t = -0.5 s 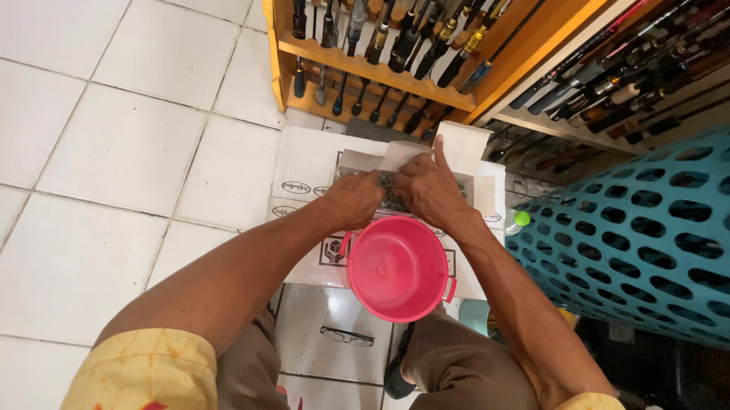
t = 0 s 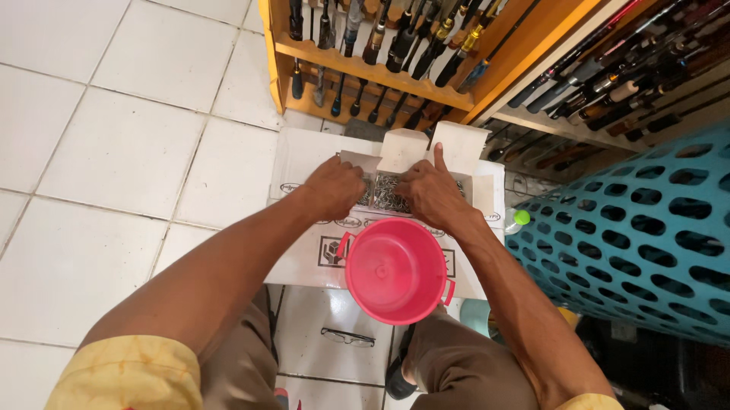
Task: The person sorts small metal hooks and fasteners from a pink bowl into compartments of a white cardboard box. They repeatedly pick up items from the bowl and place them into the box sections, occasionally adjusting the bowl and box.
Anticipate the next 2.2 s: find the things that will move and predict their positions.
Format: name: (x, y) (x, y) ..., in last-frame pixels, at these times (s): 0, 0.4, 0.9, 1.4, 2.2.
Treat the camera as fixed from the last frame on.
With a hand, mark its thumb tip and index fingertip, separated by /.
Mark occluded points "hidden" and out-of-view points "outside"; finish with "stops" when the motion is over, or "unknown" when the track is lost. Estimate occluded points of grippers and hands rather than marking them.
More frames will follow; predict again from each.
left hand: (348, 196)/(349, 194) (348, 202)/(351, 191) (400, 187)/(410, 185) (413, 199)/(421, 198) (413, 200)/(421, 200)
right hand: (404, 192)/(397, 197) (418, 189)/(405, 196) (450, 205)/(438, 202) (452, 197)/(441, 194) (450, 202)/(440, 202)

